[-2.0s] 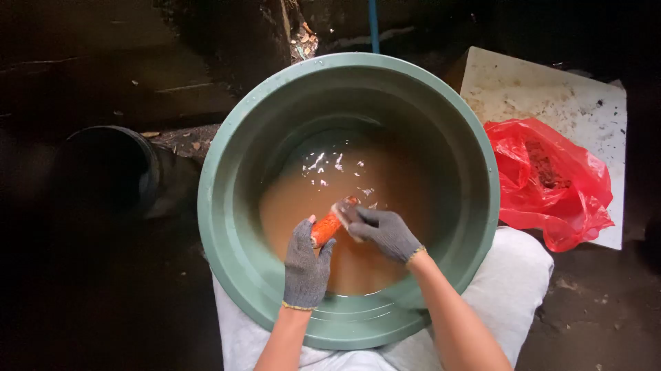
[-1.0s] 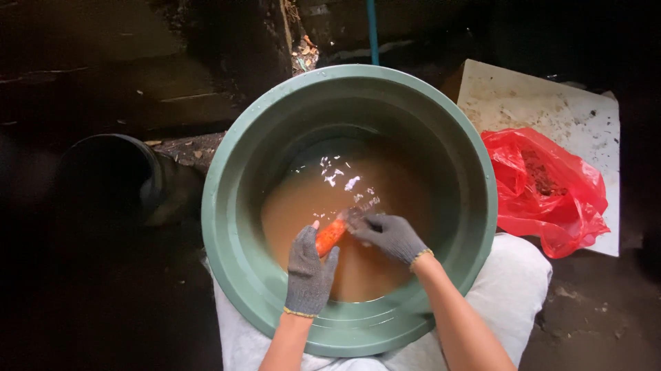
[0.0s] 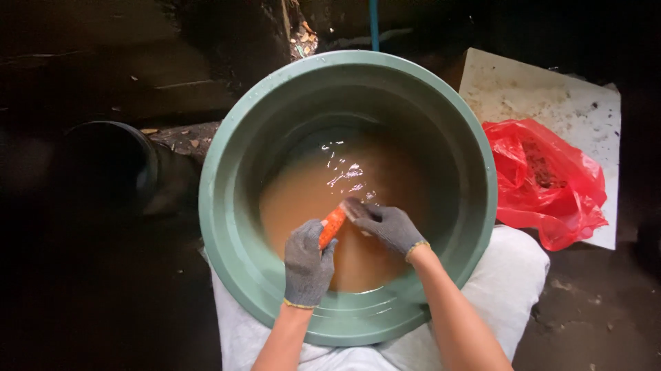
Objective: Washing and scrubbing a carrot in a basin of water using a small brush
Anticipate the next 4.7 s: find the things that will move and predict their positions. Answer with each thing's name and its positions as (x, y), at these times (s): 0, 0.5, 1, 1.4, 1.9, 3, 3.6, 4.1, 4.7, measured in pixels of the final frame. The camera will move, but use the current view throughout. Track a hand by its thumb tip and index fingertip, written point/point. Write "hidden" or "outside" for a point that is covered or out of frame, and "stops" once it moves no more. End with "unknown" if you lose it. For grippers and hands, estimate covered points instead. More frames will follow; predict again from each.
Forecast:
small scrub brush: (357, 212) (380, 192) (380, 195) (346, 212) (350, 224) (351, 235) (368, 194) (361, 204) (355, 220)
left hand: (330, 243)/(323, 221) (336, 238)/(328, 228) (336, 236)/(326, 223) (338, 235)/(318, 219) (338, 237)/(319, 222) (328, 245)/(319, 231) (334, 258)/(336, 247) (325, 256)/(324, 244) (333, 258)/(339, 240)
right hand: (357, 224)/(360, 220) (367, 206)/(384, 199) (372, 209)/(389, 215) (348, 223)/(348, 208) (352, 243)/(355, 218) (364, 256)/(350, 231) (367, 209)/(375, 196) (357, 211)/(364, 205) (361, 236)/(362, 222)

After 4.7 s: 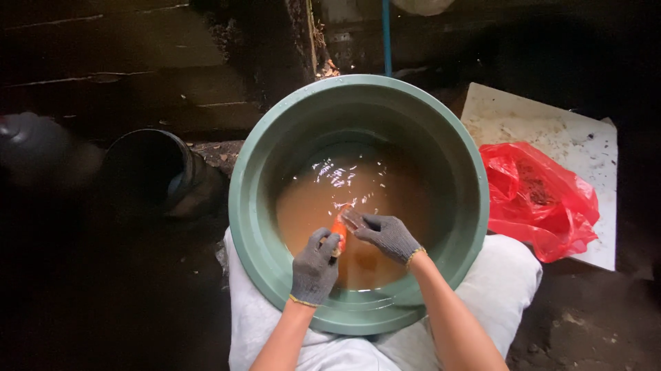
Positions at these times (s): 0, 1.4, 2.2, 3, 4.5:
orange carrot: (340, 230) (338, 220) (327, 218) (333, 213) (333, 222)
small scrub brush: (354, 222) (378, 210) (345, 218) (345, 226) (356, 212)
left hand: (332, 252)/(337, 235) (332, 243)/(331, 231) (330, 240)/(317, 221) (332, 247)/(324, 225) (331, 247)/(323, 233)
right hand: (358, 235)/(361, 224) (375, 222)/(386, 222) (351, 233)/(355, 217) (356, 239)/(346, 223) (354, 219)/(360, 233)

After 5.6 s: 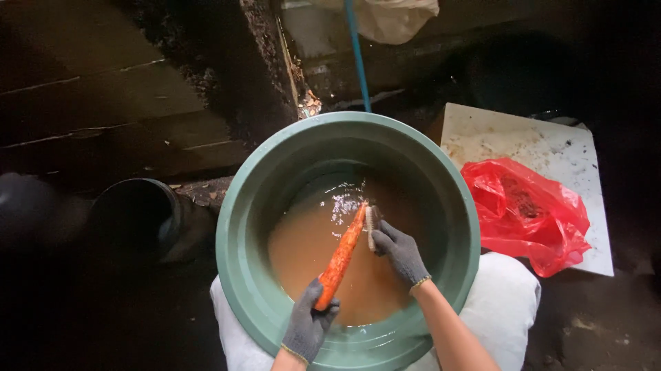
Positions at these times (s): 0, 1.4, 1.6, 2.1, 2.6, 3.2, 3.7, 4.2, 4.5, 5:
orange carrot: (342, 256) (336, 257) (331, 255) (325, 260) (331, 269) (345, 290) (340, 277) (328, 240) (340, 240) (327, 236)
small scrub brush: (373, 225) (382, 208) (368, 224) (378, 220) (369, 218) (373, 228) (373, 226) (379, 214) (380, 220) (381, 223)
left hand: (316, 289)/(325, 277) (330, 299)/(324, 277) (328, 298)/(325, 280) (317, 287)/(329, 279) (314, 282)/(338, 284) (329, 301)/(352, 301) (328, 298)/(340, 294) (327, 276)/(327, 266) (321, 269)/(314, 242) (315, 256)/(301, 240)
right hand: (376, 235)/(373, 225) (381, 223)/(388, 202) (373, 249)/(378, 219) (375, 232)/(387, 227) (368, 234)/(373, 224) (371, 244)/(380, 220) (376, 240)/(381, 223) (381, 230)/(389, 222) (377, 234)/(385, 222) (376, 228)/(385, 236)

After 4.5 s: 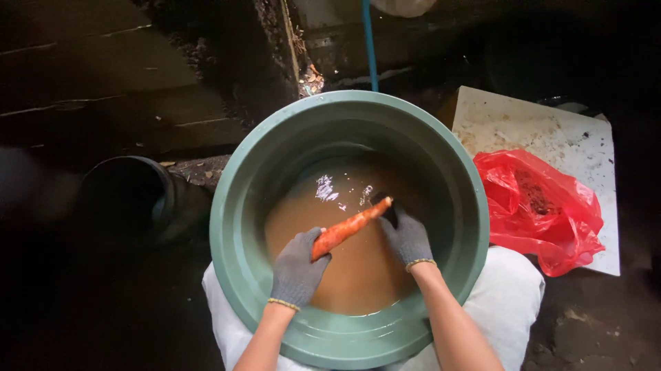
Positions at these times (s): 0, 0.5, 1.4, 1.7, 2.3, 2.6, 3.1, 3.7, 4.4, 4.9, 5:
orange carrot: (346, 229) (334, 225) (338, 229) (338, 230) (338, 228) (342, 237) (341, 222) (341, 222) (343, 229) (336, 215) (343, 220)
small scrub brush: (386, 209) (387, 212) (396, 212) (395, 213) (396, 210) (404, 206) (388, 210) (403, 198) (391, 202) stops
left hand: (326, 258)/(320, 231) (321, 245)/(307, 229) (319, 249)/(309, 232) (318, 249)/(308, 232) (316, 249)/(308, 232) (316, 252)/(311, 235) (320, 249)/(312, 226) (316, 252)/(309, 227) (316, 256)/(313, 232) (313, 248)/(307, 225) (318, 251)/(314, 225)
right hand: (383, 224)/(391, 211) (382, 218)/(390, 226) (408, 235)/(396, 201) (405, 231)/(402, 201) (403, 231)/(402, 204) (412, 224)/(408, 198) (398, 224)/(384, 201) (406, 220)/(401, 207) (396, 215)/(395, 199) stops

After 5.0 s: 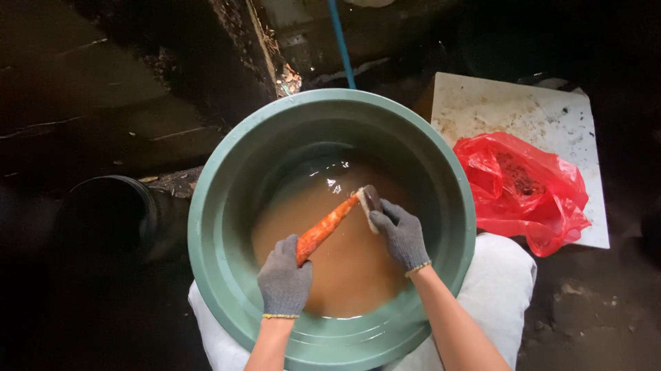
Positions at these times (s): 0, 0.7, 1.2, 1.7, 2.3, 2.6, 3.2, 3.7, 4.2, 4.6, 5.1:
orange carrot: (323, 228) (324, 227) (319, 229) (320, 236) (319, 236) (307, 226) (311, 238) (317, 242) (321, 242) (320, 250) (323, 237)
small scrub brush: (370, 206) (375, 205) (378, 200) (334, 230) (339, 219) (372, 201) (357, 213) (319, 262) (325, 261) (329, 242) (371, 199)
left hand: (301, 263)/(294, 237) (303, 262)/(294, 238) (301, 264)/(292, 240) (308, 269)/(300, 244) (306, 271)/(299, 246) (300, 264)/(289, 242) (304, 255)/(310, 257) (292, 247)/(315, 270) (295, 247)/(314, 273) (296, 249)/(314, 274) (309, 253)/(316, 259)
right hand: (376, 218)/(375, 204) (383, 217)/(382, 201) (381, 215)/(385, 198) (330, 249)/(334, 222) (328, 232)/(336, 223) (363, 215)/(383, 214) (349, 229)/(366, 211) (317, 282)/(320, 248) (322, 277)/(323, 251) (333, 263)/(334, 255) (366, 216)/(381, 197)

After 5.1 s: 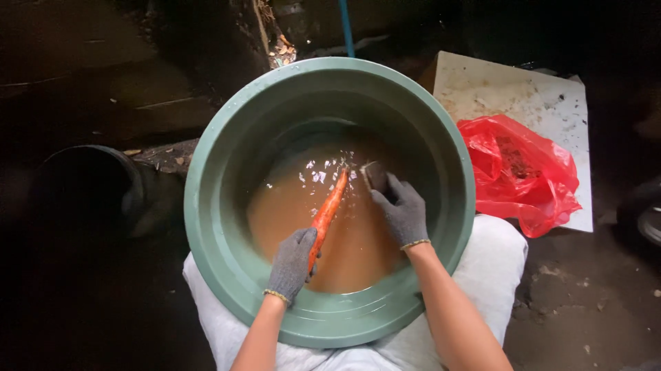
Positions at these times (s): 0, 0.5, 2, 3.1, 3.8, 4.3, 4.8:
orange carrot: (326, 215) (337, 216) (332, 213) (340, 219) (328, 210) (333, 223) (340, 220)
small scrub brush: (376, 179) (378, 176) (372, 181) (375, 179) (334, 224) (364, 188) (368, 196)
left hand: (312, 230)/(317, 237) (319, 232)/(323, 237) (315, 230)/(322, 244) (320, 238)/(331, 243) (306, 229)/(319, 242) (310, 229)/(324, 250) (316, 225)/(326, 243)
right hand: (370, 196)/(386, 177) (369, 190)/(384, 172) (364, 198)/(380, 174) (371, 199)/(383, 171) (341, 244)/(335, 213) (362, 207)/(371, 179) (359, 216)/(373, 190)

